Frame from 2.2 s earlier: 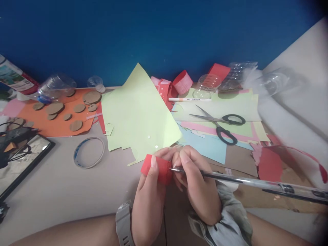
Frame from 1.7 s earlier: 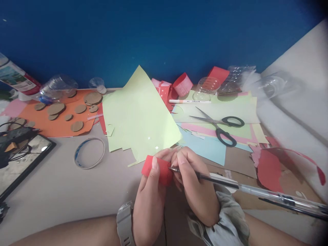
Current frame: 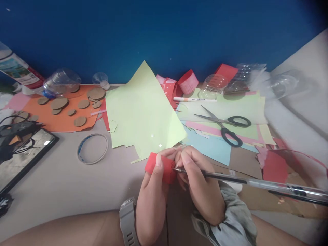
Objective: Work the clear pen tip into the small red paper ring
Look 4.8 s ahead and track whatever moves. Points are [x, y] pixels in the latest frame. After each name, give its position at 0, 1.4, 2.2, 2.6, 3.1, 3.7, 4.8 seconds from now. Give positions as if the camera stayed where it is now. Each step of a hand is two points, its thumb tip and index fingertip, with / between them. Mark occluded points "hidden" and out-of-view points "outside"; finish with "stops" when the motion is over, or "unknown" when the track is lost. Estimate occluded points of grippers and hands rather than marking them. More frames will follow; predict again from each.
clear pen with black ink: [248, 182] [245, 184] [243, 183] [243, 184] [242, 183] [239, 183] [239, 180]
right hand: [177, 149]/[179, 170] [178, 152]/[180, 171] [178, 153]/[182, 173] stops

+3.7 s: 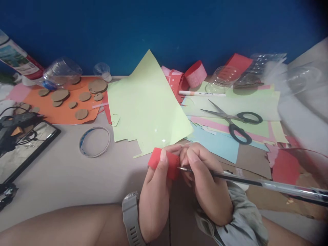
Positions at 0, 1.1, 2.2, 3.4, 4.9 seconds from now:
clear pen with black ink: [251, 182] [251, 178] [268, 195] [267, 197] [255, 187]

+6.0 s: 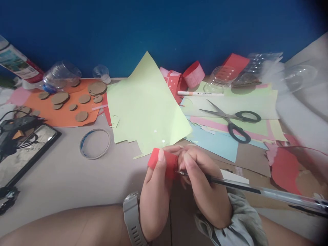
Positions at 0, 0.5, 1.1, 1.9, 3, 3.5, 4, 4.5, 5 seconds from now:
clear pen with black ink: [250, 189] [249, 190] [248, 190] [247, 187] [272, 190] [271, 191] [267, 190] [276, 189] [276, 192]
right hand: [181, 153]/[185, 175] [179, 154]/[186, 177] [179, 152]/[186, 176] [176, 152]/[185, 178] [180, 149]/[186, 173] [182, 149]/[186, 173] [184, 149]/[186, 173] [193, 148]/[190, 174] [187, 148]/[189, 172]

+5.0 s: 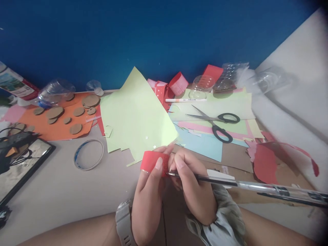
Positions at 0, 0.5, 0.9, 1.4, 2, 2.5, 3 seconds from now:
clear pen with black ink: [243, 185] [241, 186] [238, 183] [235, 179] [233, 176] [232, 178] [231, 179]
left hand: [161, 153]/[170, 146] [161, 153]/[169, 149] [161, 153]/[168, 149] [160, 154]/[169, 159] [161, 153]/[170, 153] [160, 154]/[170, 150] [162, 153]/[170, 150]

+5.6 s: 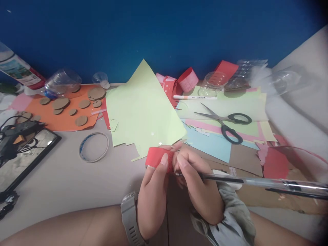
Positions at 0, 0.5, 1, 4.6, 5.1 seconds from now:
clear pen with black ink: [248, 182] [252, 175] [247, 175] [247, 168] [246, 167]
right hand: [172, 152]/[183, 176] [184, 145]/[184, 171] [200, 140]/[185, 165] [184, 136]/[184, 159] [182, 135]/[184, 158]

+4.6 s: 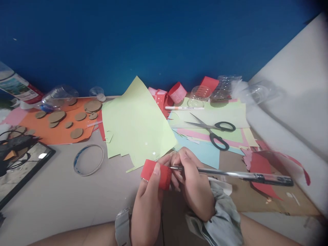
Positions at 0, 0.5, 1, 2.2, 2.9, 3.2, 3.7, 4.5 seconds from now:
clear pen with black ink: [230, 174] [229, 174] [238, 185] [233, 182] [237, 186] [240, 190] [239, 192] [237, 189]
right hand: [175, 146]/[176, 168] [172, 146]/[176, 167] [177, 148]/[179, 172] [172, 147]/[176, 169] stops

